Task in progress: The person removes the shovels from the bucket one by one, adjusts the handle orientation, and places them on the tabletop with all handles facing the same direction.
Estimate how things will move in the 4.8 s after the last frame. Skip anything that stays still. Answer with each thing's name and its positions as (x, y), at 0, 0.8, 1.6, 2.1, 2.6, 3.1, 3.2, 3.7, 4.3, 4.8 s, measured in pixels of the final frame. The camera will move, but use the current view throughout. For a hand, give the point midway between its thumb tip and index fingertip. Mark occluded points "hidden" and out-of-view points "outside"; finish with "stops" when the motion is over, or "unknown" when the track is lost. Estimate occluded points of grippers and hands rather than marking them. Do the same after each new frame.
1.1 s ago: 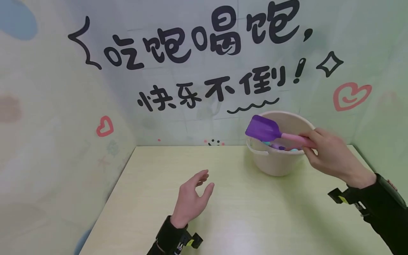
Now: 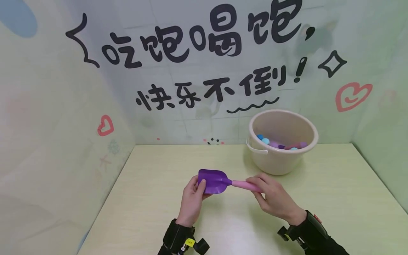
purple shovel with pink handle: (229, 183) (235, 193) (237, 194) (237, 193) (236, 192) (230, 187) (229, 186) (224, 192) (225, 193) (215, 189)
left hand: (203, 174) (204, 180) (209, 178) (209, 178) (200, 172) (216, 183) (221, 186) (223, 186) (223, 186) (213, 184)
right hand: (244, 184) (245, 193) (244, 200) (245, 197) (245, 195) (241, 193) (240, 193) (235, 196) stops

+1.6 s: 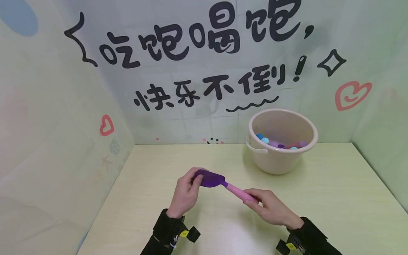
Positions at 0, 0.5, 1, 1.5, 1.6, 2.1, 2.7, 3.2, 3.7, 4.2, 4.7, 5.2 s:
purple shovel with pink handle: (225, 184) (225, 183) (224, 182) (221, 179) (220, 178) (214, 183) (215, 184) (205, 179) (178, 177) (161, 177) (146, 179) (138, 187)
left hand: (203, 172) (203, 171) (195, 166) (211, 179) (216, 182) (218, 181) (218, 182) (208, 180) (179, 180) (159, 179) (144, 182) (136, 190)
right hand: (238, 196) (239, 193) (239, 191) (236, 189) (234, 189) (229, 192) (228, 194) (229, 192) (233, 202) (230, 201) (212, 202) (212, 206)

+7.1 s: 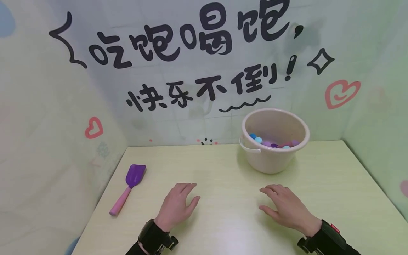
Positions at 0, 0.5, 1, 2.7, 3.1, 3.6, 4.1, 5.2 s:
purple shovel with pink handle: (275, 145) (275, 145) (275, 145) hidden (280, 135) (283, 131) (290, 142) (255, 176)
left hand: (195, 188) (204, 195) (222, 199) (259, 183) (259, 183) (252, 181) (245, 185) (215, 170)
right hand: (256, 196) (270, 194) (281, 157) unknown

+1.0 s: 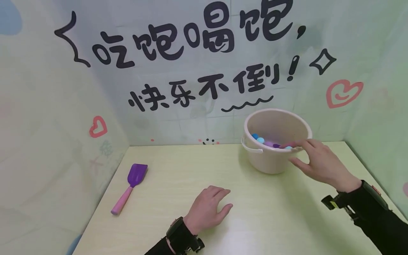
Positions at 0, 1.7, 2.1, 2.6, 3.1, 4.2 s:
purple shovel with pink handle: (277, 146) hidden (282, 131) (285, 128) (293, 138) (260, 171)
left hand: (228, 196) (263, 179) (263, 180) (257, 177) (250, 180) (220, 167)

